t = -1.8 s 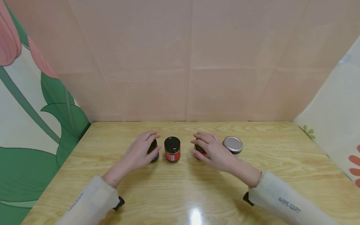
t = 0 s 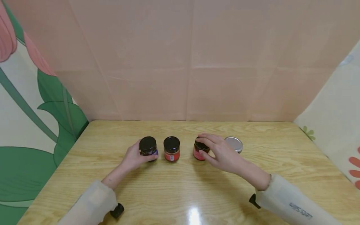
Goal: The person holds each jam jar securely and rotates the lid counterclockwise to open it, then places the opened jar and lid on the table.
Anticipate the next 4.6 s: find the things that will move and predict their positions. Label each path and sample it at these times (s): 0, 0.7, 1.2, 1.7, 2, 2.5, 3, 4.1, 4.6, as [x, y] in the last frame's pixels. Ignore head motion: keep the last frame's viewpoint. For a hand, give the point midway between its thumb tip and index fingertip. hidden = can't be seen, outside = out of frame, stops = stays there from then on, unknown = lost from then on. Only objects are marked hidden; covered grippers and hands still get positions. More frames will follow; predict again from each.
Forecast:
blue-label jam jar: [149, 152] [149, 151] [153, 153] [166, 164] [171, 165] [178, 164] [180, 164] stops
black jar lid with white inside: [147, 144] [149, 143] [156, 148] [172, 158] [179, 160] [185, 159] [186, 158] [189, 158] [190, 157]
left hand: [159, 148] [161, 148] [165, 153] [178, 164] [183, 166] [188, 165] [190, 166] [193, 168] [194, 167]
right hand: [205, 147] [203, 145] [197, 147] [190, 151] [188, 152] [187, 155] [190, 158] [193, 160] [192, 157]

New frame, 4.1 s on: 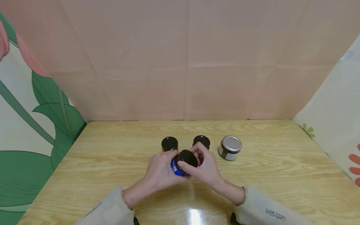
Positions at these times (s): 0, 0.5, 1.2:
blue-label jam jar: [180, 166] [180, 165] [184, 173]
left hand: [192, 168] [193, 168] [199, 175]

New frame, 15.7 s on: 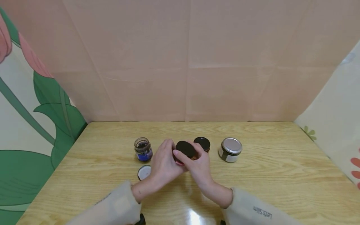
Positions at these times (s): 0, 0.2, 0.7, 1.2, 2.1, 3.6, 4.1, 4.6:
red-label jam jar: [181, 157] [182, 158] [180, 163] [177, 162] [172, 158] [167, 147] [169, 146] [171, 147]
black jar lid with white inside: [186, 149] [186, 151] [184, 154] [186, 152] [189, 147] [189, 154] [187, 160] [184, 167]
left hand: [189, 159] [190, 161] [191, 165] [189, 166] [182, 162] [179, 147] [181, 146] [182, 146]
right hand: [185, 148] [185, 149] [183, 153] [185, 150] [194, 149] [196, 149] [197, 156] [192, 163]

